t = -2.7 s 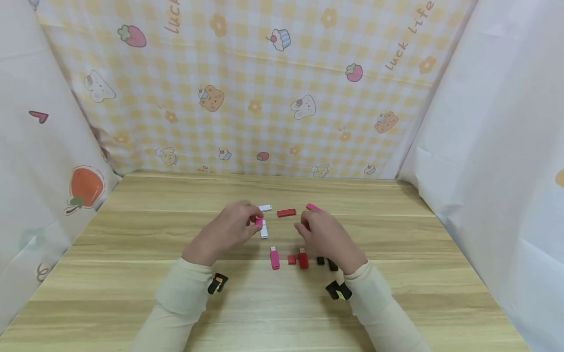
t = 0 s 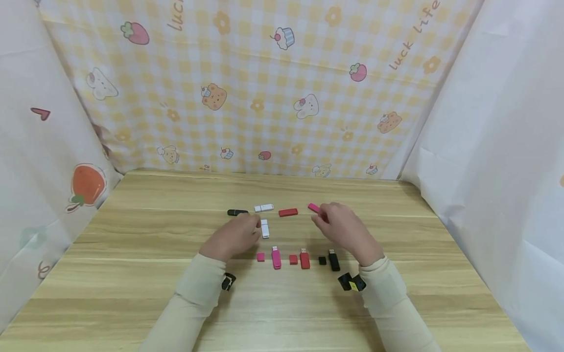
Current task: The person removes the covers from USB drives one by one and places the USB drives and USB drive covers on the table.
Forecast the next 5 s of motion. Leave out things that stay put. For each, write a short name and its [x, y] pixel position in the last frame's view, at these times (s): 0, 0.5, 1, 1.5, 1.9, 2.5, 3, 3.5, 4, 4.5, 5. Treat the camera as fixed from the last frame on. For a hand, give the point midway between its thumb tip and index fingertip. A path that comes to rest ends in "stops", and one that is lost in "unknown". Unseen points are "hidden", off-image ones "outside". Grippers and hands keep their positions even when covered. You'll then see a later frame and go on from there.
white USB drive: [265, 231] [265, 231] [268, 227] [268, 224] [277, 222] [286, 233] [286, 236] [284, 238] [281, 238] hidden hidden
white USB drive cover: [264, 222] [264, 223] [260, 227] [260, 224] [268, 221] [279, 230] [280, 233] [279, 235] [278, 236] [273, 236] [273, 234]
left hand: [253, 233] [262, 224] [256, 229] [255, 225] [263, 224] [273, 233] [278, 240] [279, 241] [277, 241] [271, 241] [271, 240]
right hand: [316, 225] [314, 226] [315, 225] [315, 226] [307, 226] [290, 244] [287, 248] [285, 249] [281, 249] stops

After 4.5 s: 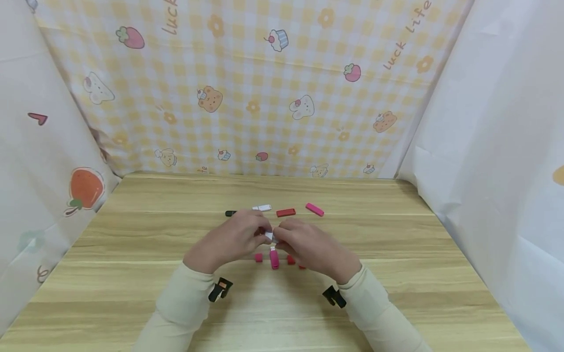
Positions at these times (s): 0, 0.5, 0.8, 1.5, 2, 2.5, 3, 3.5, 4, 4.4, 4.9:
white USB drive: hidden hidden hidden hidden hidden [315, 226] [315, 218] [321, 218] [323, 226] [325, 232] [327, 239]
white USB drive cover: [269, 236] [269, 234] [269, 234] [269, 234] [270, 234] [206, 209] [221, 204] [236, 209] [251, 217] [254, 219] [265, 221]
left hand: [268, 241] [267, 240] [267, 240] [268, 240] [268, 240] [209, 216] [219, 208] [235, 215] [248, 223] [252, 226] [265, 226]
right hand: [273, 249] [275, 249] [275, 248] [276, 248] [276, 249] [314, 239] [314, 232] [318, 231] [323, 237] [321, 241] [324, 235]

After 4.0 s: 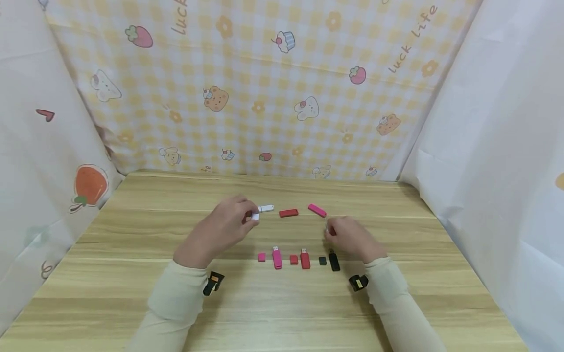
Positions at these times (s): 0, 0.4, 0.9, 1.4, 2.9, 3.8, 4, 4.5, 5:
white USB drive: [326, 227] [328, 233] [330, 240] stops
white USB drive cover: [256, 217] [259, 219] [270, 221] [294, 226] hidden [321, 238] stops
left hand: [253, 222] [256, 226] [270, 226] [294, 231] [320, 235] [307, 225] [299, 214] [280, 210] [277, 211]
right hand: [326, 238] [324, 242] [327, 236] [331, 233] [334, 230] [335, 229] [335, 229] [333, 229] [328, 224]

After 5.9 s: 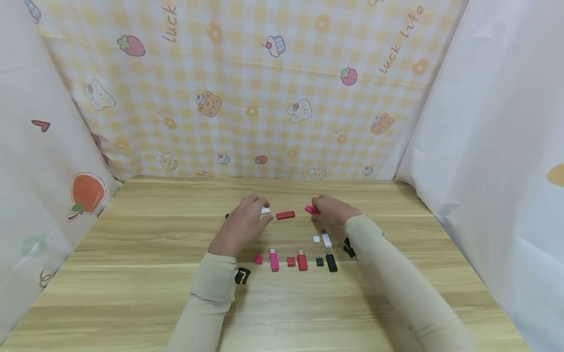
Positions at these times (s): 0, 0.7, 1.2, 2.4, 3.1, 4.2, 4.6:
pink USB drive: [313, 210] [312, 210] [311, 207] [281, 219] stops
pink USB drive cover: [308, 208] [309, 208] [306, 204] [273, 219] stops
right hand: [311, 217] [312, 217] [310, 217] [283, 227] stops

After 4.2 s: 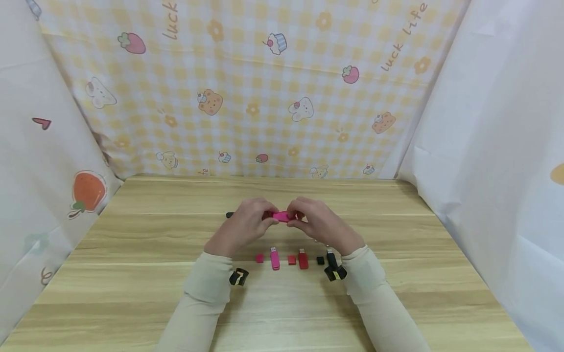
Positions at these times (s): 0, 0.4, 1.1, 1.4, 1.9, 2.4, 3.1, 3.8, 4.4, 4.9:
pink USB drive: [282, 217] [282, 217] [282, 217] [282, 217] [332, 207] [308, 216] [300, 225] hidden hidden [298, 237]
pink USB drive cover: [274, 215] [274, 215] [273, 216] [273, 216] [216, 202] [237, 204] [250, 208] [253, 211] [255, 213] [262, 215]
left hand: [276, 220] [276, 221] [275, 221] [274, 221] [217, 209] [236, 212] [248, 216] [251, 217] [254, 220] [261, 220]
right hand: [285, 224] [285, 224] [285, 224] [284, 225] [331, 215] [307, 223] [299, 232] [293, 239] [293, 242] [299, 234]

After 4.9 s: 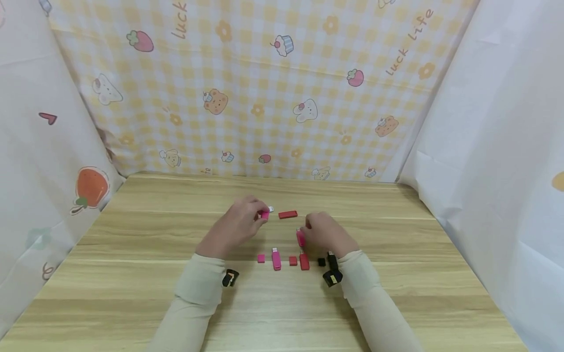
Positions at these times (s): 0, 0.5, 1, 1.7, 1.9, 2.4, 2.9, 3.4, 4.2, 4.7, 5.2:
pink USB drive cover: [265, 215] [278, 225] [286, 230] hidden hidden hidden [293, 237] stops
red USB drive: [288, 214] [288, 214] [288, 214] [288, 214] [288, 214] [288, 214] [288, 214] [288, 214] [292, 217] [294, 211] [299, 216]
left hand: [264, 220] [277, 230] [285, 237] [289, 239] [289, 238] [288, 239] [278, 222] [276, 217] [281, 221] [282, 214] [289, 217]
right hand: [302, 234] [309, 227] [312, 224] [313, 224] [313, 224] [314, 225] [316, 225] [316, 225] [317, 225] [314, 225] [304, 223]

